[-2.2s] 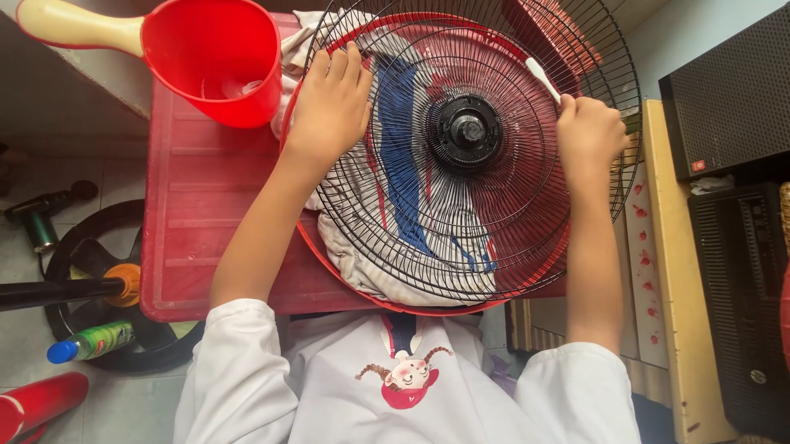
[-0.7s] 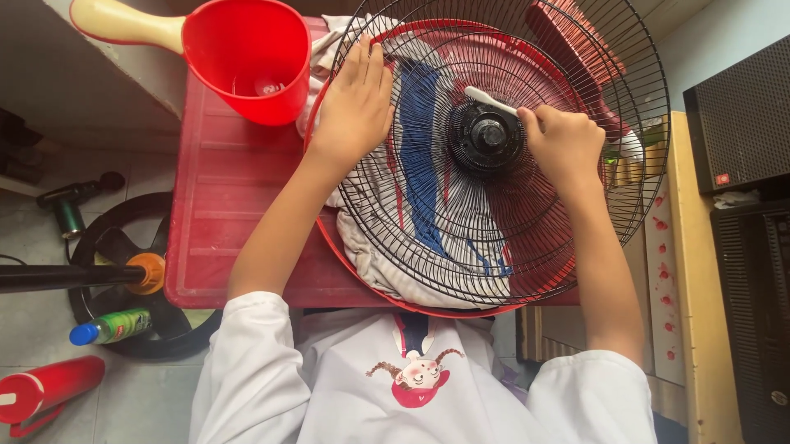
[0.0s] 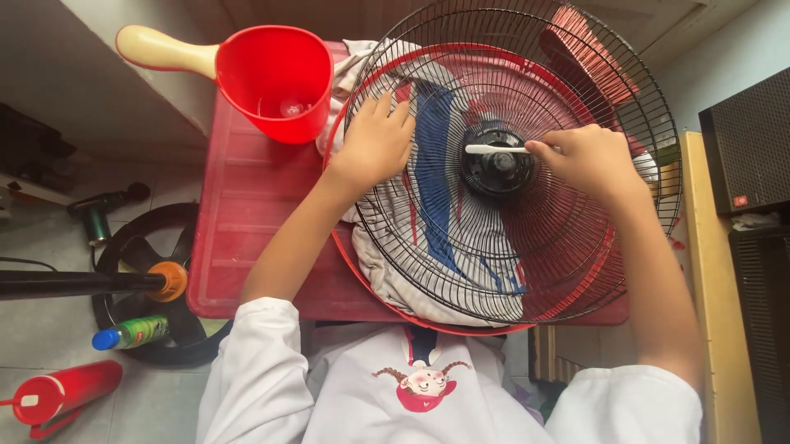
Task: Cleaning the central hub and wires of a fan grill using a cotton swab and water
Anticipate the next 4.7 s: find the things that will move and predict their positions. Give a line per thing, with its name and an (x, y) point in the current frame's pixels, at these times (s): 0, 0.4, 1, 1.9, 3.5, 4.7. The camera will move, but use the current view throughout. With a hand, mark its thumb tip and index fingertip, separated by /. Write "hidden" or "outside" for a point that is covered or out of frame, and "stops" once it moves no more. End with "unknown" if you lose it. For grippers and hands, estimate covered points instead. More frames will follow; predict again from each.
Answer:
white toothbrush: (512, 149) (521, 151) (508, 113) (355, 4) hidden (434, 82)
black wire fan grill: (501, 160) (514, 160) (511, 162) (492, 149) (491, 137) (512, 157)
left hand: (406, 141)/(404, 118) (427, 173)/(414, 163) (474, 292)/(466, 268) (426, 301)/(450, 294) (464, 295)/(465, 294) (434, 288)/(466, 258)
right hand: (536, 147)/(546, 155) (547, 142)/(565, 143) (531, 104)/(546, 104) outside/(407, 2) (296, 82)/(310, 63) (468, 86)/(472, 114)

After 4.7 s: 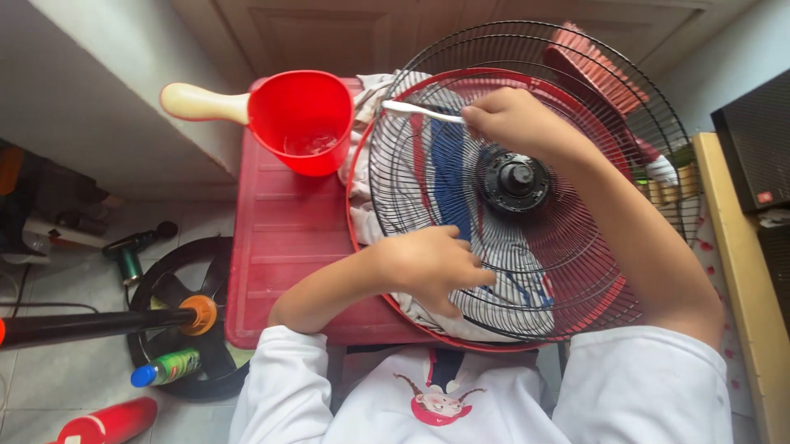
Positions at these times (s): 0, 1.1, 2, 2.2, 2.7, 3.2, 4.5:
white toothbrush: (437, 115) (553, 140) (488, 181) (522, 167) (487, 183) (494, 178) (477, 185)
left hand: (452, 309)/(481, 278) (419, 162)/(418, 131) (419, 164)/(418, 133) (419, 165)/(419, 133) (419, 164)/(419, 133) (420, 162)/(419, 129) (420, 162)/(419, 138)
right hand: (469, 116)/(475, 140) (565, 151)/(570, 166) (509, 184)/(516, 196) (546, 175)/(550, 189) (508, 188)/(517, 203) (515, 183)/(527, 198) (502, 187)/(520, 204)

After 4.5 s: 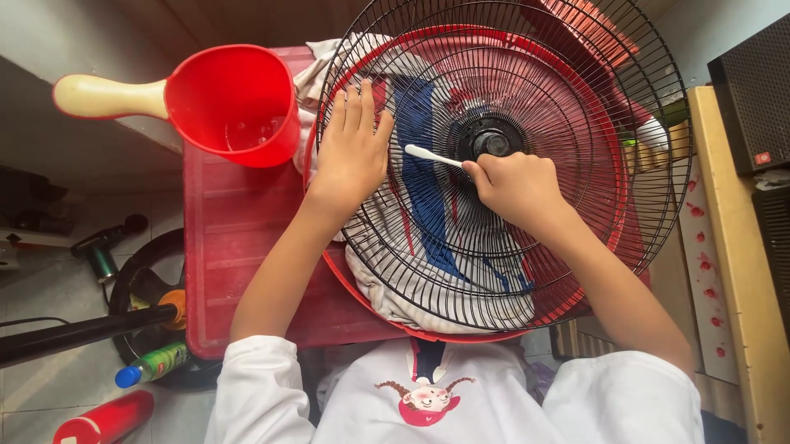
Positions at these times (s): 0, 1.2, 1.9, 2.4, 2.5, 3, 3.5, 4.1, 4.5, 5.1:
white toothbrush: (447, 160) (516, 119) (504, 124) (486, 129) (487, 128) (512, 114) (496, 125) (469, 136) (517, 110) (493, 116)
right hand: (474, 162)/(495, 180) (537, 127)/(545, 151) (525, 135)/(539, 154) (511, 132)/(526, 142) (512, 131)/(527, 143) (535, 122)/(544, 144) (519, 129)/(533, 147) (491, 140)/(510, 159) (537, 116)/(552, 139) (513, 125)/(526, 141)

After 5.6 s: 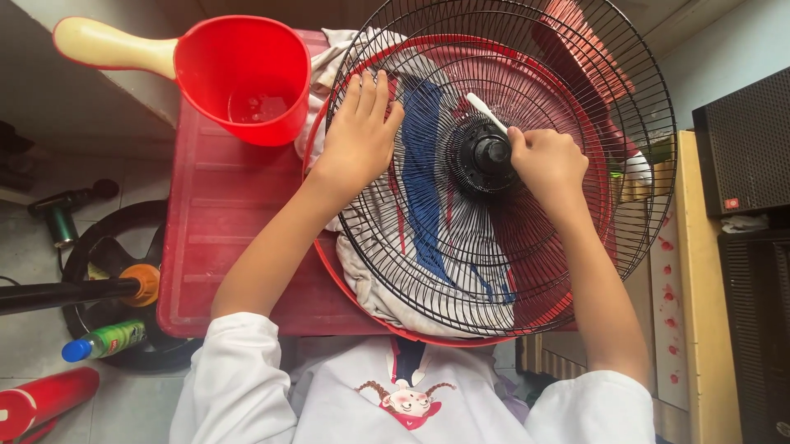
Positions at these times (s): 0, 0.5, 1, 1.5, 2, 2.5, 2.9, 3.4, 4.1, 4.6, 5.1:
white toothbrush: (496, 122) (496, 125) (486, 140) (511, 127) (486, 116) (491, 116) (501, 124) (506, 128) (514, 118) (561, 135) (571, 171)
right hand: (516, 132)/(525, 158) (514, 137)/(522, 158) (509, 147)/(516, 160) (531, 132)/(537, 153) (508, 126)/(518, 145) (513, 120)/(526, 142) (524, 126)/(530, 142) (528, 131)/(537, 152) (535, 121)/(541, 144) (580, 141)/(585, 174) (589, 176)/(600, 201)

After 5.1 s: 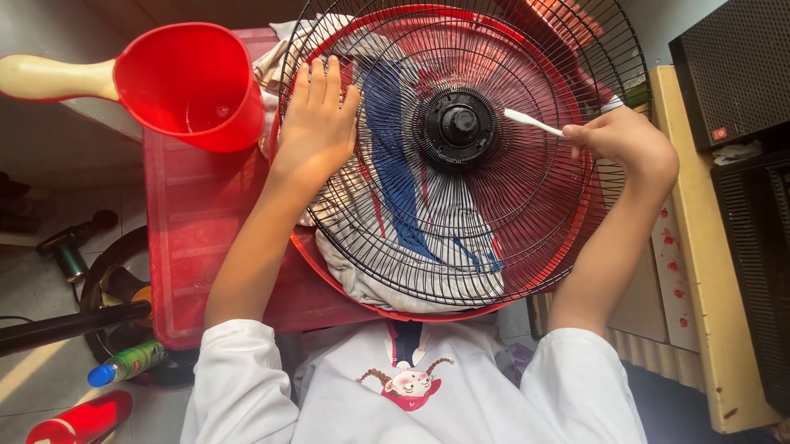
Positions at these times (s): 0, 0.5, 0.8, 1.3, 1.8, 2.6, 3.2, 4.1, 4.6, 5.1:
white toothbrush: (546, 127) (541, 159) (530, 169) (480, 167) (429, 144) (431, 102) (484, 78) (521, 102) (456, 100) (477, 89)
right hand: (564, 129)/(579, 154) (565, 159)/(579, 177) (551, 164)/(569, 180) (500, 162)/(524, 177) (450, 137)/(471, 149) (456, 96)/(474, 110) (506, 79)/(521, 98) (541, 106)/(551, 133) (481, 103)/(488, 125) (497, 93)/(506, 110)

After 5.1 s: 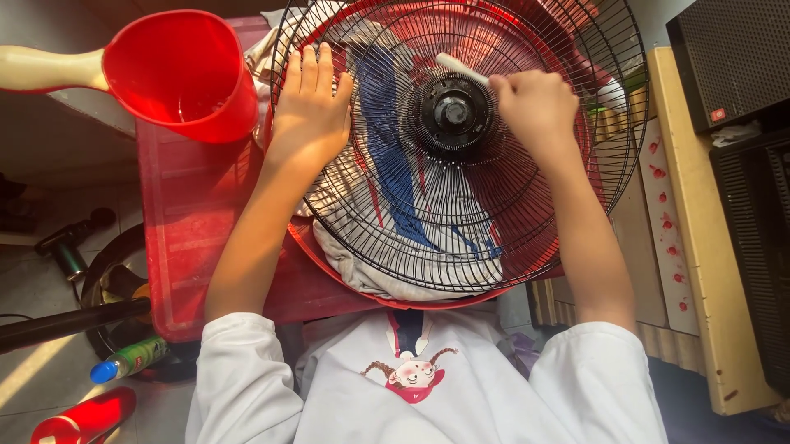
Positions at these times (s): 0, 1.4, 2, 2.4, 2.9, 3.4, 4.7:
white toothbrush: (475, 75) (444, 117) (462, 136) (490, 140) (515, 138) (526, 134) (524, 93)
right hand: (496, 78)/(506, 96) (465, 113)/(487, 132) (487, 132)/(501, 131) (517, 136)/(532, 141) (540, 133)/(557, 139) (552, 130)/(571, 145) (546, 96)/(558, 120)

